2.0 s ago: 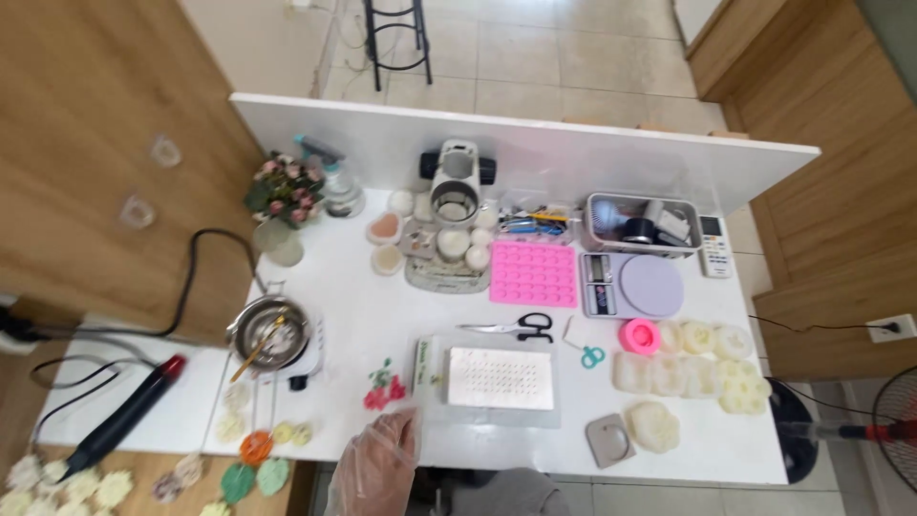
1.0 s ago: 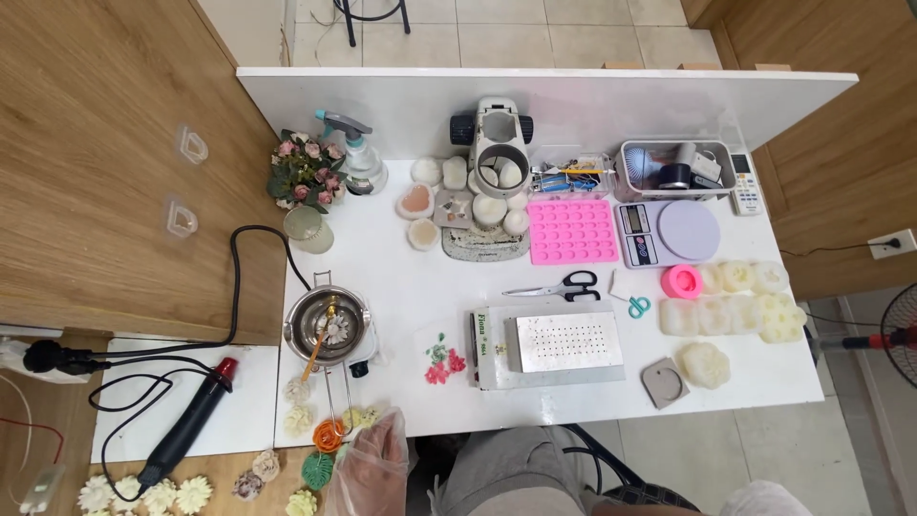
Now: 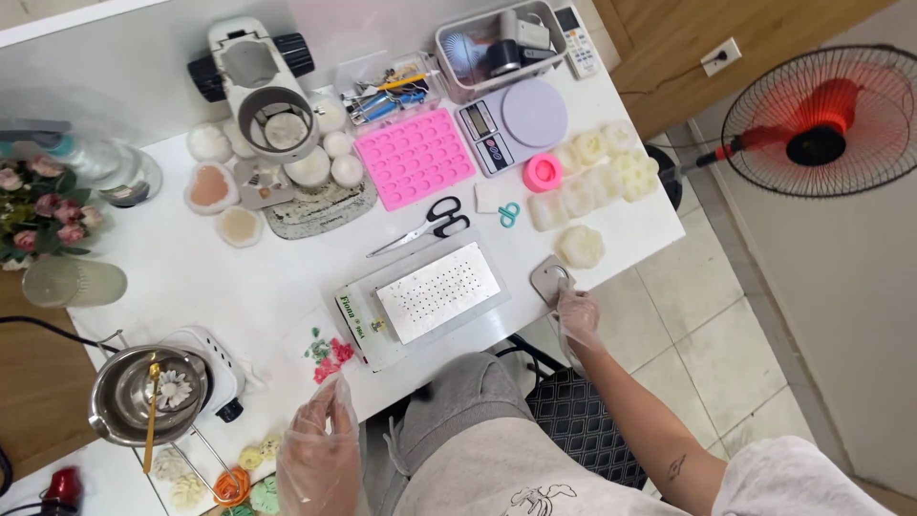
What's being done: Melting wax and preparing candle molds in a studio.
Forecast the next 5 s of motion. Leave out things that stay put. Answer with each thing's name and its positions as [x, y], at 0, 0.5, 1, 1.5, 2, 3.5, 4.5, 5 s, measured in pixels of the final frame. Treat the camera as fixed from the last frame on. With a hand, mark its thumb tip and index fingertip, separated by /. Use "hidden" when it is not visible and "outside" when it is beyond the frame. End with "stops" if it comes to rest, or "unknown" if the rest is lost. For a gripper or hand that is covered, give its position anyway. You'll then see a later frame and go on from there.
gray square silicone mold: [552, 280] [536, 267] [440, 311] [421, 315] [397, 329] [383, 311] stops
left hand: [342, 396]/[336, 380] [381, 381]/[376, 361] [395, 391]/[391, 364] [370, 433]/[368, 408] [375, 438]/[374, 414] [395, 422]/[391, 399] [402, 403]/[396, 384] [354, 442]/[345, 424]
right hand: [562, 284]/[572, 297] [547, 277]/[574, 249] [460, 317]/[478, 266] [440, 335]/[451, 291] [440, 333]/[434, 287] [454, 257]/[463, 228] [475, 234]/[468, 232] [295, 243]/[299, 239]

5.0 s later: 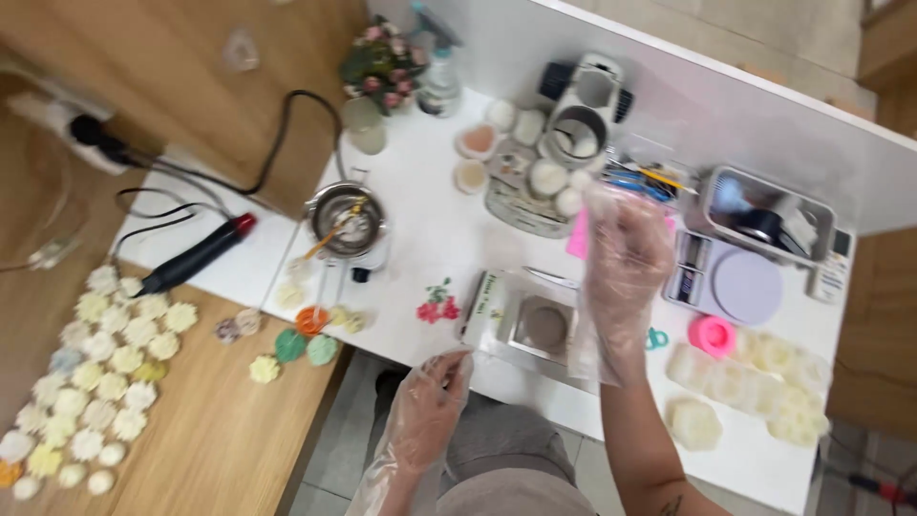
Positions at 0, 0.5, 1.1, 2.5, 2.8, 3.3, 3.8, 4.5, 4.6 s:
left hand: [460, 370]/[461, 354] [347, 400]/[349, 381] [290, 422]/[303, 402] [320, 437]/[331, 422] [328, 426]/[336, 409] [351, 394]/[358, 383] [341, 383]/[341, 372] [309, 395]/[307, 375] [306, 395]/[305, 373]
right hand: [593, 211]/[596, 211] [358, 209]/[372, 208] [396, 203]/[411, 216] [395, 260]/[411, 260] [387, 255]/[403, 251] [386, 242]/[396, 244] [398, 247]/[403, 240] [357, 247]/[354, 222] [335, 247]/[330, 221]

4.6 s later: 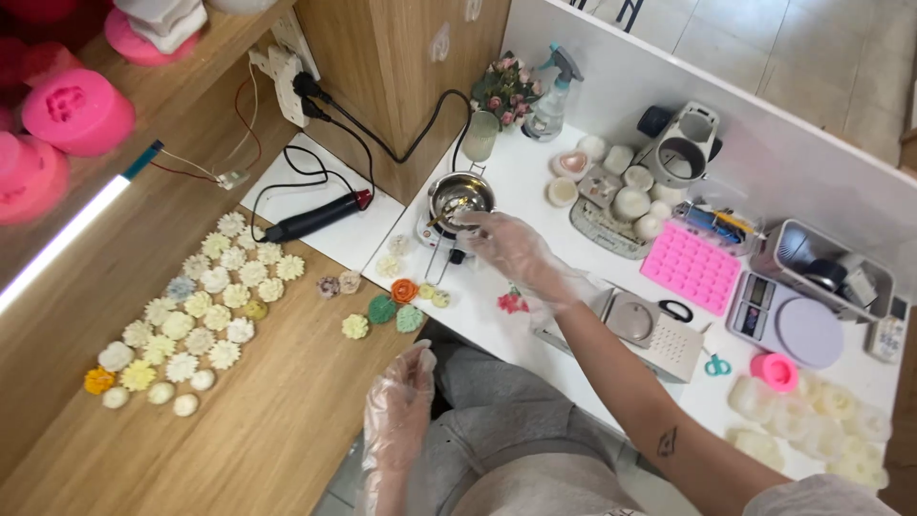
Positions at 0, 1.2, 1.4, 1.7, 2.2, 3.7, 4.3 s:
long gold stirring spoon: [446, 214] [451, 190] [453, 190] [454, 196] [455, 192] [470, 204] [472, 212]
left hand: [427, 363]/[422, 346] [406, 409]/[403, 393] [401, 407]/[399, 393] [402, 406]/[399, 393] [404, 406]/[402, 390] [429, 284]/[410, 255] [431, 283]/[419, 256]
right hand: [467, 239]/[464, 217] [457, 180]/[469, 189] [460, 177]/[469, 184] [456, 180]/[464, 194] [465, 179]/[465, 183] [474, 187]/[488, 194] [478, 199]/[488, 202]

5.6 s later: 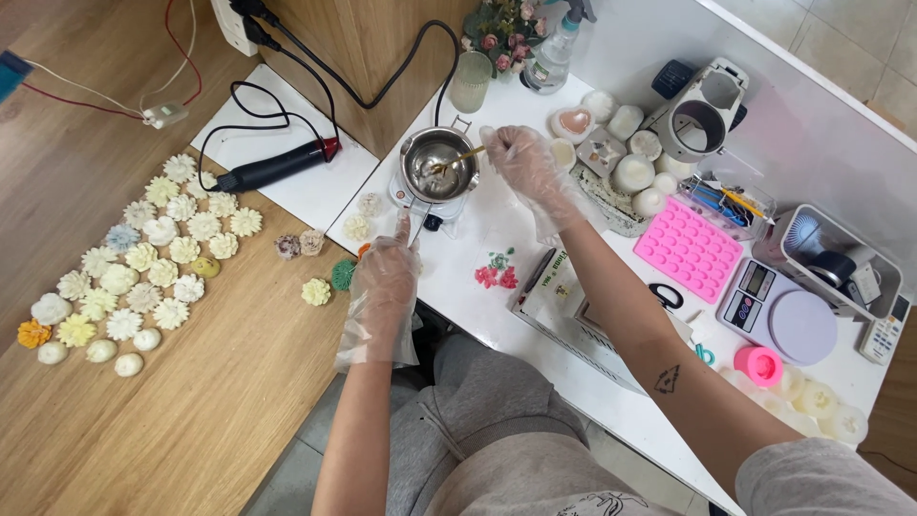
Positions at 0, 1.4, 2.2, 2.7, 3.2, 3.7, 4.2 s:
long gold stirring spoon: [461, 158] [457, 156] [447, 153] [447, 162] [444, 166] [442, 169] [451, 164]
left hand: [411, 247]/[402, 223] [411, 248]/[401, 220] [416, 244]/[399, 248] [416, 251]/[405, 220] [418, 253]/[404, 221] [418, 251]/[405, 220] [421, 252]/[403, 251]
right hand: [484, 133]/[494, 161] [485, 134]/[489, 167] [454, 130]/[453, 141] [462, 149]/[456, 148] [449, 149]/[452, 161] [449, 158]/[455, 161] [463, 156]/[464, 164]

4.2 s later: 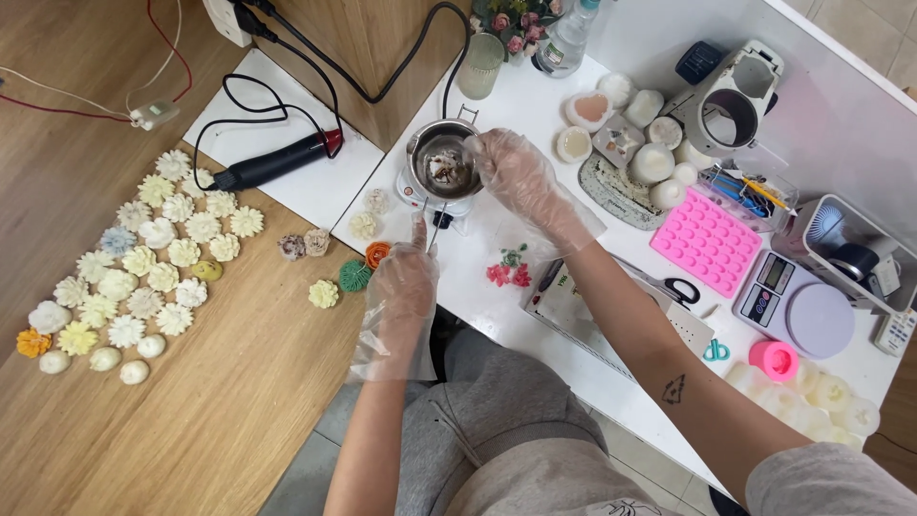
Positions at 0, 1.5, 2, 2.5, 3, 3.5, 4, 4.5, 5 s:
left hand: [430, 249]/[412, 248] [417, 255]/[404, 250] [426, 250]/[411, 250] [424, 247]/[415, 243] [421, 250]/[409, 262] [416, 258]/[410, 237] [418, 256]/[410, 251] [424, 256]/[418, 256] [405, 257]/[402, 243]
right hand: [474, 151]/[475, 158] [483, 149]/[476, 152] [473, 141]/[469, 147] [463, 144]/[473, 163] [469, 143]/[472, 149] [458, 140]/[457, 144] [457, 138]/[467, 151] [463, 138]/[455, 136] [459, 136]/[459, 149]

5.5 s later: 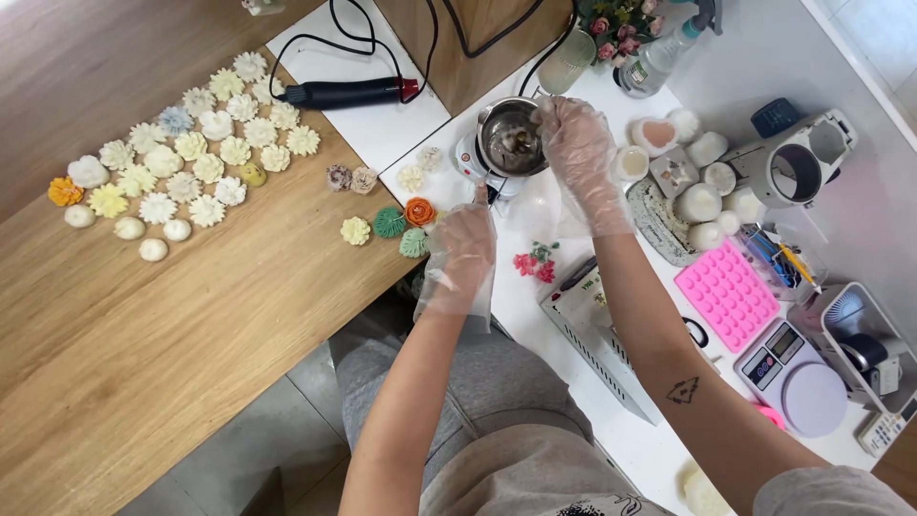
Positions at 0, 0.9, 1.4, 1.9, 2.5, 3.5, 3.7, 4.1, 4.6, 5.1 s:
left hand: [472, 219]/[465, 193] [462, 228]/[481, 184] [466, 230]/[481, 187] [470, 224]/[479, 184] [470, 224]/[482, 184] [475, 217]/[476, 186] [470, 214]/[477, 181] [475, 220]/[475, 193] [480, 220]/[481, 182] [476, 222]/[482, 182]
right hand: [547, 112]/[546, 128] [547, 115]/[541, 132] [546, 112]/[542, 134] [561, 123]/[547, 128] [554, 116]/[542, 129] [571, 104]/[555, 128] [571, 98]/[553, 119] [558, 98]/[549, 121] [559, 119]/[549, 121] [559, 122]/[556, 129]

